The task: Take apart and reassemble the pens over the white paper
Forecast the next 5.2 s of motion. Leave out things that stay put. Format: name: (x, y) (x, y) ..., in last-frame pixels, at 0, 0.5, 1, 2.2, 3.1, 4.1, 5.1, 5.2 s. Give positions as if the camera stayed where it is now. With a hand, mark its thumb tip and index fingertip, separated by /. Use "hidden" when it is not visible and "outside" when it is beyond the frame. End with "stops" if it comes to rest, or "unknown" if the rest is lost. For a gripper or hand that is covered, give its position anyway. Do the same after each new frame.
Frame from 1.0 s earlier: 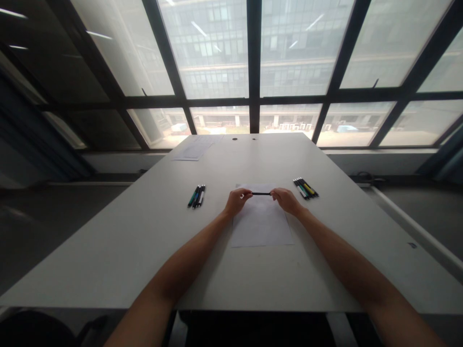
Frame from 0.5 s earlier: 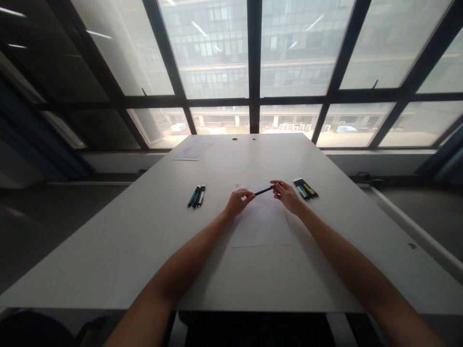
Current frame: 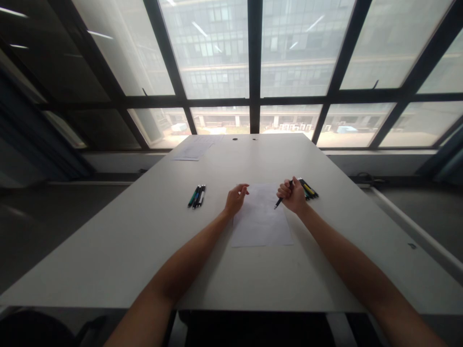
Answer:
black pen: (284, 195) (285, 197) (284, 189) hidden (268, 192) (295, 188) stops
left hand: (246, 187)/(249, 187) (241, 188)/(241, 180) (253, 202)/(253, 195) (255, 206)/(257, 202) (262, 207)/(264, 204) (242, 190)/(244, 183) stops
right hand: (291, 177)/(292, 187) (284, 182)/(281, 181) (274, 186)/(277, 186) unknown

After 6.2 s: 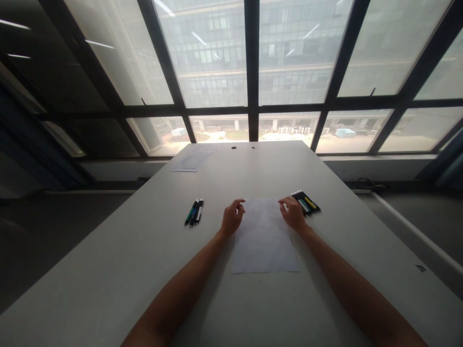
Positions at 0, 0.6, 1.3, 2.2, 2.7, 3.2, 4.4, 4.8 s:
green and black pen: (190, 213) (190, 213) (190, 213) (190, 213) (190, 212) (186, 209) (242, 210) (248, 206)
left hand: (241, 207)/(245, 202) (243, 208)/(247, 205) (244, 210)/(248, 208) (240, 217)/(243, 210) (192, 210)/(192, 207) (191, 207)/(191, 206) (240, 209)/(239, 212) (245, 206)/(244, 205)
right hand: (282, 204)/(278, 204) (281, 206)/(277, 206) (281, 209)/(278, 209) (272, 213)/(268, 210) (269, 205)/(265, 202) (277, 205)/(273, 203) (281, 208)/(278, 207) (281, 204)/(278, 203)

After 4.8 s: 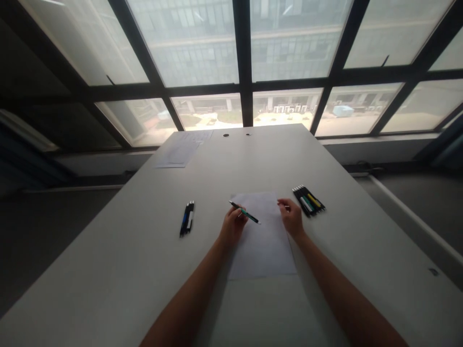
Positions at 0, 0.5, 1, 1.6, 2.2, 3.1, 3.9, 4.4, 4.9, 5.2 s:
green and black pen: (245, 213) (241, 212) (243, 214) (247, 211) (253, 207) (258, 204) stops
right hand: (282, 205)/(278, 203) (281, 206)/(277, 204) (280, 206)/(276, 204) (262, 215)/(258, 212) (269, 205)/(268, 211) (275, 202)/(273, 200) stops

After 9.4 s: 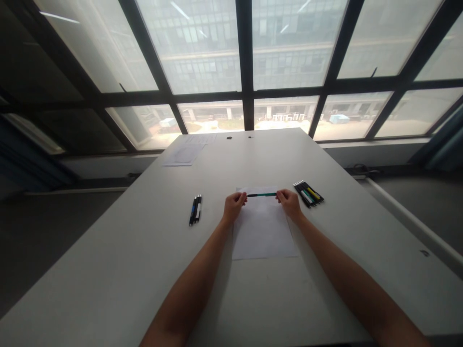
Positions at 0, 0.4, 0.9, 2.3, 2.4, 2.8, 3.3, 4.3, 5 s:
left hand: (246, 193)/(247, 202) (245, 192)/(245, 204) (245, 193)/(246, 203) (248, 197)/(247, 195) (248, 197)/(247, 195) (247, 195)/(246, 200) (245, 194)/(242, 206) (247, 195)/(248, 196) (250, 198)/(247, 191)

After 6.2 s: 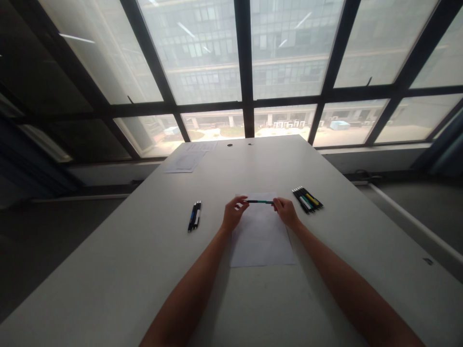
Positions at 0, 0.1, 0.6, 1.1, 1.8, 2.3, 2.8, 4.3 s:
left hand: (249, 204)/(247, 198) (248, 203)/(247, 200) (247, 201)/(248, 206) (244, 200)/(241, 212) (245, 200)/(244, 216) (248, 203)/(248, 205) stops
right hand: (274, 199)/(274, 209) (274, 199)/(274, 209) (274, 199)/(274, 210) (272, 203)/(271, 207) (267, 208)/(267, 208) (268, 205)/(268, 206) stops

